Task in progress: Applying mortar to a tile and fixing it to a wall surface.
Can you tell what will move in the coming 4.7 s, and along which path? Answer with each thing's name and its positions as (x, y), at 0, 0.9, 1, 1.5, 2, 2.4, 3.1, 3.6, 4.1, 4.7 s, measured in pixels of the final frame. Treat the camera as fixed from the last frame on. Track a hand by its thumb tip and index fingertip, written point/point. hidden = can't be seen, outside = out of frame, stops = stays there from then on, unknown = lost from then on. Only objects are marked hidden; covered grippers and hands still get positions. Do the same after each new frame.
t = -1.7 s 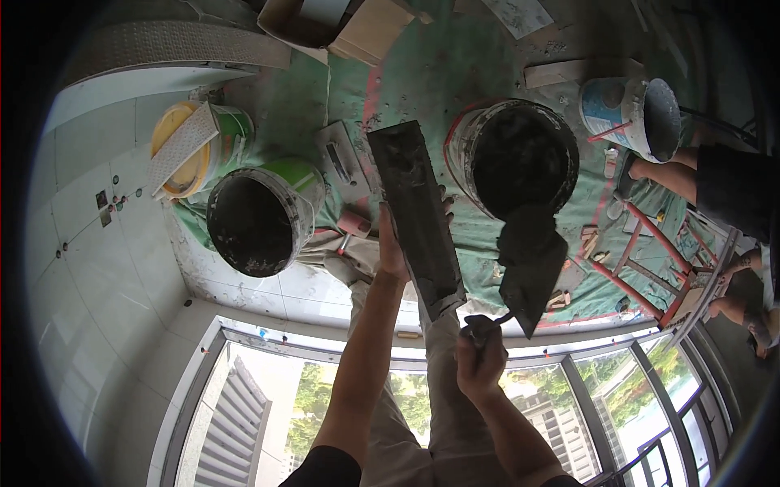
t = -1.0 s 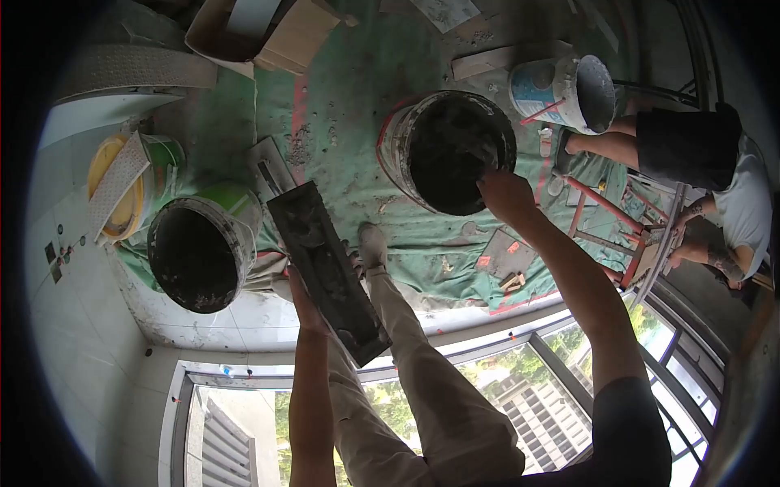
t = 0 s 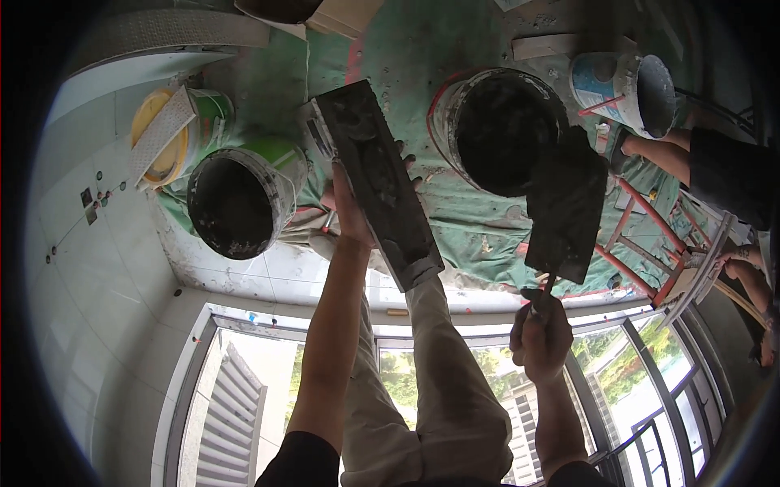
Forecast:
long narrow white tile: (377, 185) (388, 226) (359, 250) (271, 446) (212, 463) (206, 472) outside hidden hidden hidden
steel mortar trowel: (564, 231) (537, 171) (523, 164) hidden hidden hidden hidden hidden hidden hidden
left hand: (330, 164)/(379, 138) (331, 204)/(378, 180) (312, 226)/(357, 201) (249, 439)/(240, 435) (211, 462)/(193, 455) (202, 470)/(184, 464) outside unknown
right hand: (531, 312)/(522, 293) (529, 227)/(533, 208) (521, 217)/(521, 198) (457, 273)/(457, 248) (264, 391)/(287, 365) (265, 410)/(268, 395) outside unknown

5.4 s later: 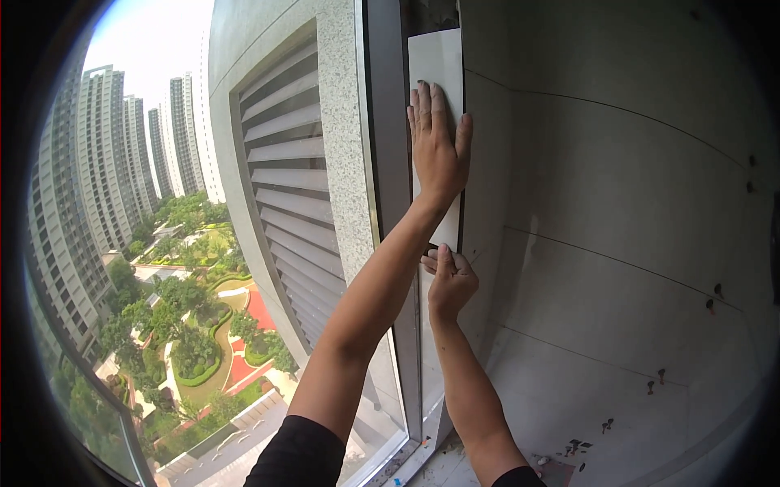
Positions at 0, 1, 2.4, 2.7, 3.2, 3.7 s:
long narrow white tile: (436, 140) (437, 149) (439, 168) (440, 160) (441, 158) (441, 187)
left hand: (466, 116)/(429, 86) (468, 125)/(447, 89) (473, 160)/(447, 121) (476, 164)/(451, 124) (467, 90)/(437, 57) (464, 92)/(433, 60)
right hand: (444, 246)/(435, 252) (516, 249)/(505, 261) (444, 61)/(451, 59) (447, 51)/(456, 42) (465, 186)/(479, 194) (459, 191)/(475, 198)

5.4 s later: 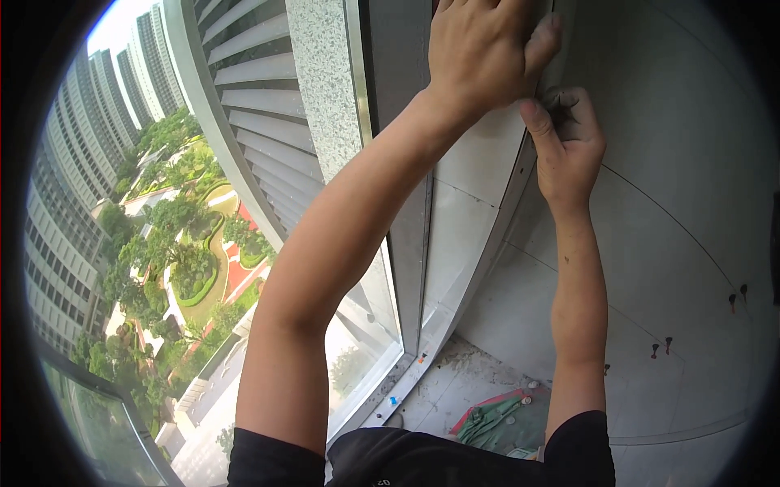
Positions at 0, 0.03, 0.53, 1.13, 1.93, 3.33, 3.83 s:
long narrow white tile: (487, 73) (487, 72) (492, 64) (489, 38) (492, 24) (494, 51) (487, 77)
left hand: (558, 2)/outside (557, 16)/outside (569, 12)/outside (551, 7)/outside (533, 73)/outside (553, 36)/outside outside
right hand: (526, 94)/(539, 106) (528, 94)/(540, 106) (527, 94)/(538, 103) (526, 91)/(532, 106) (570, 2)/(572, 39) (519, 196)/(523, 191) (518, 193)/(519, 191)

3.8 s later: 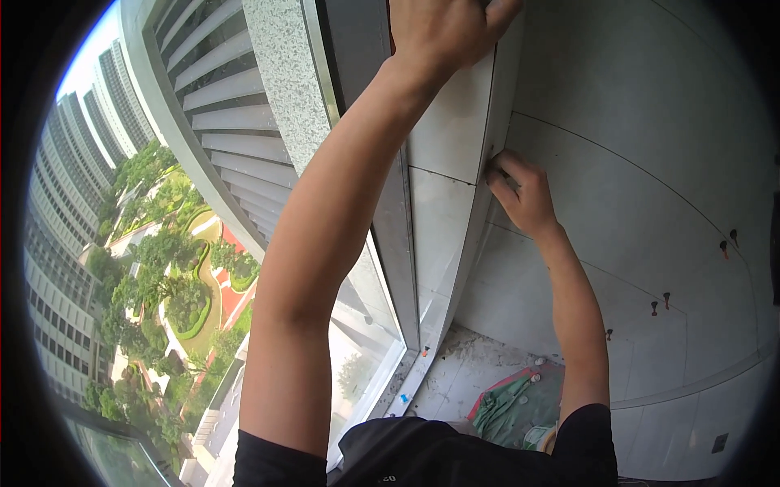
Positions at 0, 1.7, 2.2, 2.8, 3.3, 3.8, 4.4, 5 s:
right hand: (493, 171)/(494, 169) (447, 188)/(459, 205) (428, 282)/(455, 288) (391, 240)/(415, 244) (390, 233)/(416, 237) (393, 223)/(420, 225) (380, 248)/(406, 245) (452, 252)/(474, 262)

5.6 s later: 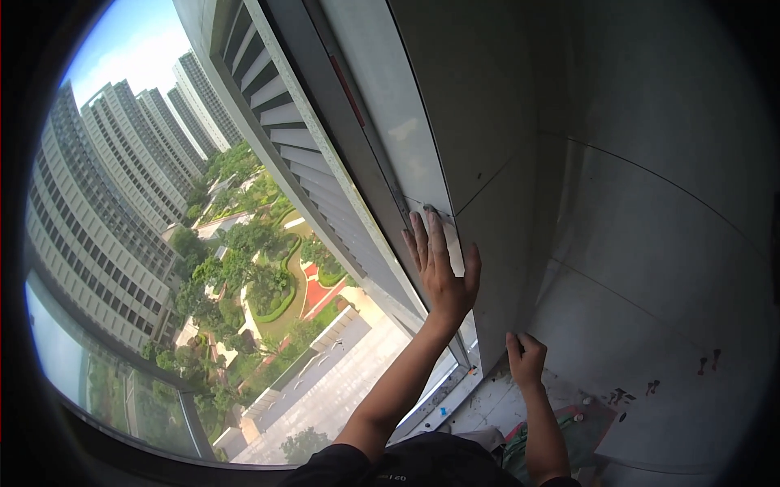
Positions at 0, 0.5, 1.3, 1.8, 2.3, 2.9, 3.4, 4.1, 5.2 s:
long narrow white tile: (390, 97) (390, 97) (374, 70) (389, 72) (399, 63) (386, 63) (375, 63) (364, 69) (360, 70)
left hand: (470, 244)/(434, 213) (415, 238)/(369, 211) (399, 101)/(354, 54) (449, 103)/(384, 54) (462, 115)/(405, 62) unknown
right hand: (510, 332)/(517, 346) (507, 371)/(513, 382) (519, 375)/(524, 375) (540, 259)/(551, 281) outside outside outside outside (265, 16)/(307, 7)

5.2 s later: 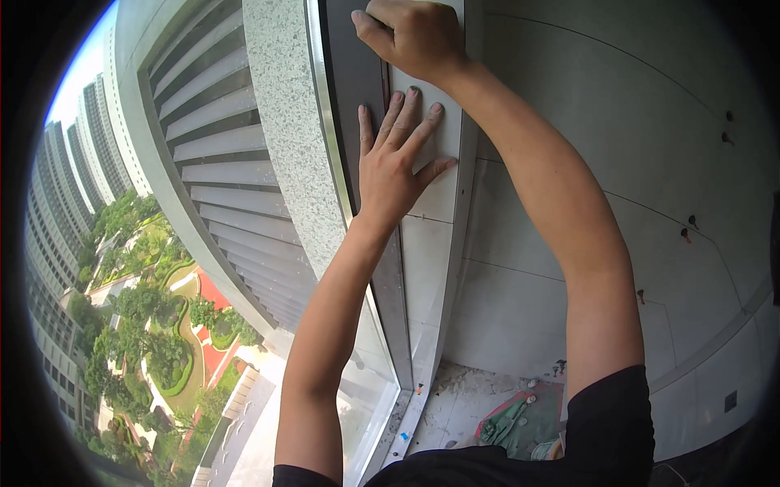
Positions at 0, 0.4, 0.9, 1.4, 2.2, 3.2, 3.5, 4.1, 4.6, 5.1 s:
long narrow white tile: (425, 103) (419, 99) (461, 92) (461, 92) hidden hidden hidden hidden hidden hidden
left hand: (449, 162)/(437, 110) (443, 155)/(438, 112) (472, 222)/(476, 200) (433, 414)/(432, 411) outside outside outside outside outside outside
right hand: (348, 26)/(378, 35) (464, 328)/(471, 335) (502, 411)/(501, 415) (526, 412)/(525, 412) outside outside outside outside outside outside

